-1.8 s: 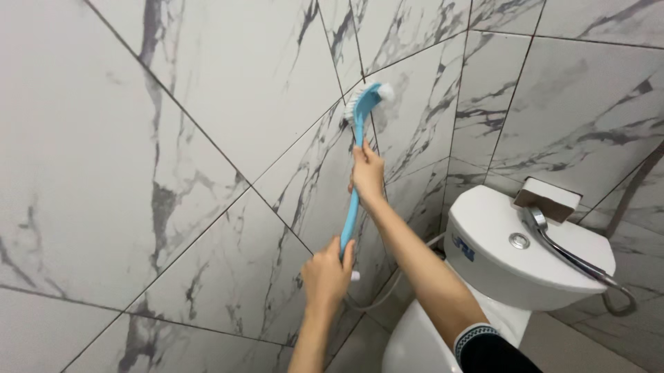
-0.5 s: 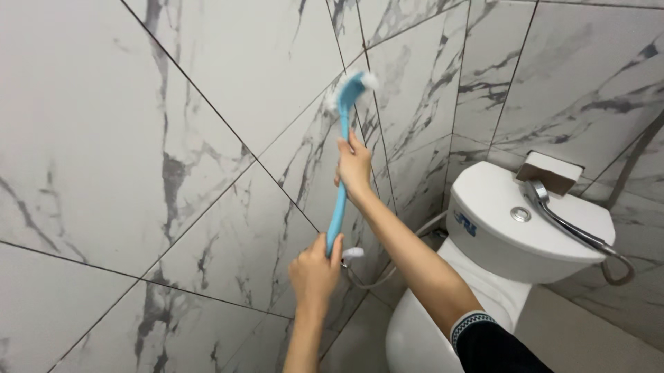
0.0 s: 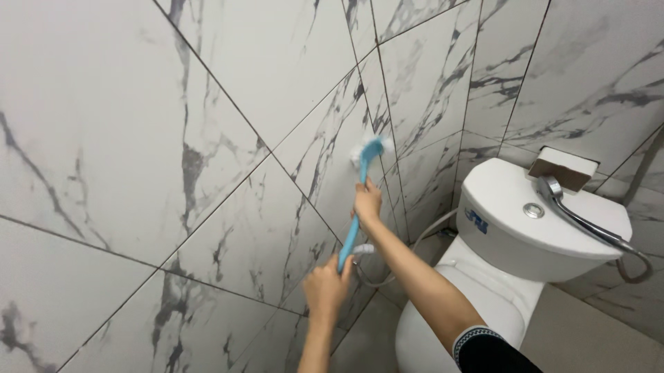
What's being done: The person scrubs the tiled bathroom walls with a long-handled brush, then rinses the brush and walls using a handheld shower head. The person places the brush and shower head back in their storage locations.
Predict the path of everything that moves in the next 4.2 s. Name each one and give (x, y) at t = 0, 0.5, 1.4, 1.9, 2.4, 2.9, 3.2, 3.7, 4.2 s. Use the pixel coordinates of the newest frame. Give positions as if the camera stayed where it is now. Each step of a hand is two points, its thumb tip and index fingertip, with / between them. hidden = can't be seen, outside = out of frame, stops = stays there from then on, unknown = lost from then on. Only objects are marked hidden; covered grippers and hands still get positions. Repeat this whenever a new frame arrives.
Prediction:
blue long-handled scrub brush: (361, 197) (351, 203) (313, 186) (319, 206) (326, 237) (326, 253) (337, 252) (334, 270) (327, 285)
left hand: (351, 255)/(337, 265) (341, 267)/(328, 275) (301, 264)/(289, 275) (304, 278)/(291, 290) (313, 304)/(299, 310) (316, 329)/(304, 344) (316, 320)/(300, 338) (320, 334)/(306, 345) (321, 354)/outside
right hand: (358, 183)/(364, 171) (348, 186)/(356, 172) (308, 168)/(320, 155) (315, 191)/(329, 178) (321, 220)/(333, 206) (322, 242)/(334, 229) (334, 241)/(346, 232) (331, 257)/(339, 246) (324, 273)/(332, 263)

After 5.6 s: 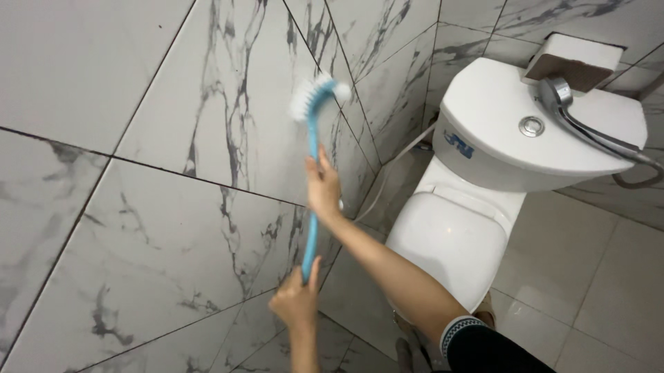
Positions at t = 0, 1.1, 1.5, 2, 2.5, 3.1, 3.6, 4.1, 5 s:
blue long-handled scrub brush: (314, 176) (340, 190) (332, 155) (325, 138) (349, 180) (340, 166) (343, 158) (343, 168) (343, 175)
left hand: (315, 260)/(303, 278) (335, 252)/(320, 264) (328, 241)/(313, 263) (323, 245)/(308, 262) (344, 240)/(327, 254) (339, 242)/(325, 263) (343, 247)/(328, 269) (349, 252)/(335, 272) (348, 263)/(335, 279)
right hand: (308, 159)/(320, 143) (338, 168)/(340, 166) (327, 139)/(337, 124) (323, 131)/(331, 112) (349, 158)/(353, 151) (337, 148)/(343, 136) (340, 148)/(345, 135) (339, 162)/(344, 148) (336, 165)/(343, 151)

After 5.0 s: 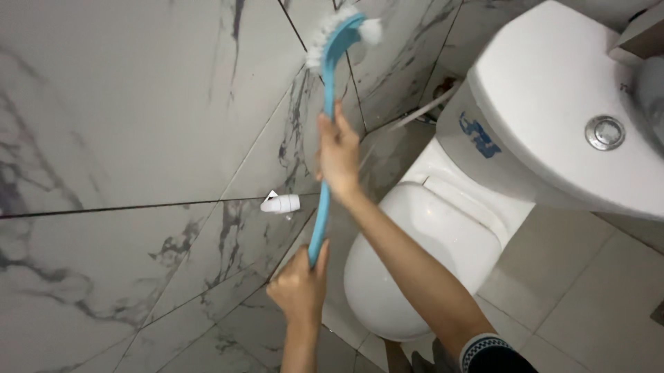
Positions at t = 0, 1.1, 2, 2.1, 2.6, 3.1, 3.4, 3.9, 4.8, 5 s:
blue long-handled scrub brush: (328, 130) (319, 120) (269, 186) (284, 153) (276, 173) (261, 249) (262, 241) (301, 187) (331, 173) (322, 148)
left hand: (325, 240)/(309, 258) (311, 207)/(296, 228) (278, 282)/(265, 298) (287, 249)/(273, 269) (277, 264)/(265, 278) (263, 327)/(252, 343) (264, 340)/(252, 355) (310, 287)/(298, 304) (336, 237)/(325, 257) (333, 247)/(319, 264)
right hand: (318, 115)/(331, 94) (321, 97)/(330, 83) (263, 179)/(276, 155) (280, 137)/(291, 117) (273, 151)/(289, 132) (253, 223)/(269, 202) (251, 231)/(267, 206) (298, 170)/(303, 150) (327, 147)/(330, 143) (318, 133)/(322, 116)

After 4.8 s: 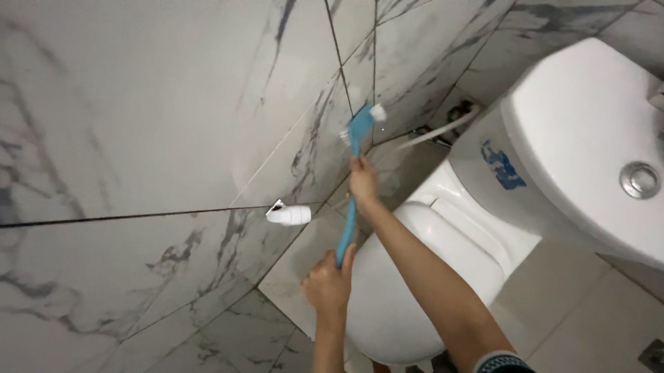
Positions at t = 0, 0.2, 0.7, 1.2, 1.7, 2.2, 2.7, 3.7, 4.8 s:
blue long-handled scrub brush: (355, 180) (359, 154) (367, 152) (357, 169) (332, 194) (356, 161) (314, 165) (314, 172) (295, 220)
left hand: (353, 246)/(337, 264) (352, 254)/(334, 270) (355, 229)/(337, 242) (352, 237)/(334, 252) (330, 277)/(315, 290) (343, 225)/(327, 241) (314, 268)/(297, 281) (309, 261)/(294, 270) (291, 308)/(277, 319)
right hand: (354, 155)/(354, 151) (360, 138)/(363, 123) (367, 130)/(371, 124) (354, 148)/(359, 140) (329, 177)/(334, 167) (360, 145)/(355, 145) (311, 160)/(315, 143) (313, 161)/(314, 147) (292, 210)/(299, 196)

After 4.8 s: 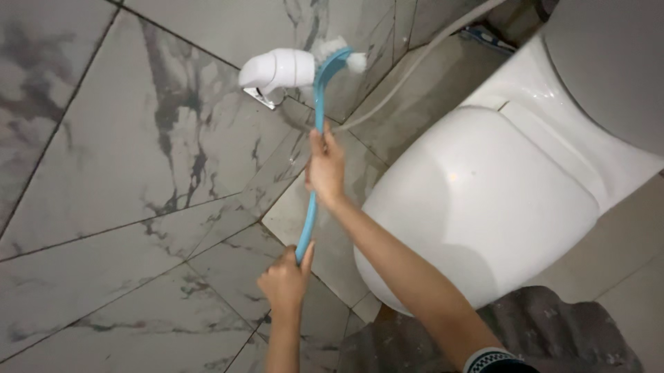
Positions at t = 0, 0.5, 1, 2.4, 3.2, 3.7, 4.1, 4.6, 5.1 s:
blue long-handled scrub brush: (317, 147) (321, 150) (360, 124) (462, 169) (413, 128) (408, 145) (420, 115) (411, 125) (393, 159)
left hand: (310, 243)/(294, 253) (315, 244)/(299, 261) (346, 257)/(323, 279) (473, 280)/(457, 258) (403, 215)/(394, 194) (405, 234)/(398, 216) (420, 189)/(412, 176) (408, 179)/(400, 173) (384, 260)/(373, 238)
right hand: (315, 133)/(323, 120) (320, 129)/(322, 123) (363, 111)/(367, 84) (471, 218)/(458, 205) (418, 159)/(407, 157) (414, 176)/(402, 180) (424, 137)/(412, 137) (409, 138)/(402, 142) (388, 198)/(383, 192)

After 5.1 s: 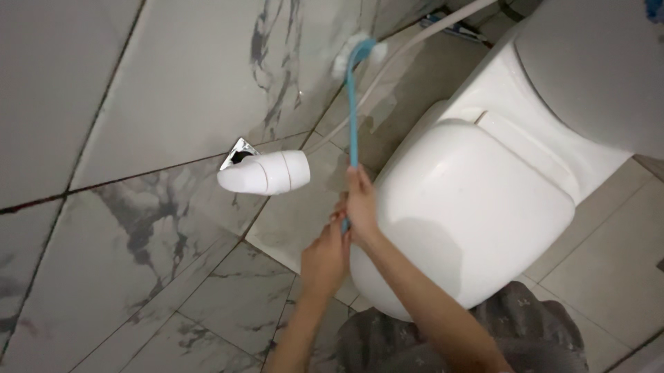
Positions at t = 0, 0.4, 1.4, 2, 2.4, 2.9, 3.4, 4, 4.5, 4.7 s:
blue long-handled scrub brush: (354, 130) (360, 102) (319, 158) (343, 140) (366, 113) (367, 87) (364, 113) (554, 178) outside outside
left hand: (347, 234)/(336, 212) (349, 188)/(341, 172) (329, 231)/(316, 213) (343, 181)/(335, 168) (366, 170)/(359, 150) (353, 130)/(347, 126) (368, 152)/(359, 145) (529, 339)/(502, 299) outside outside
right hand: (349, 170)/(346, 164) (357, 134)/(350, 133) (325, 179)/(319, 190) (342, 144)/(338, 148) (367, 132)/(360, 131) (367, 100)/(362, 102) (360, 119)/(357, 128) (561, 227)/(516, 206) outside outside

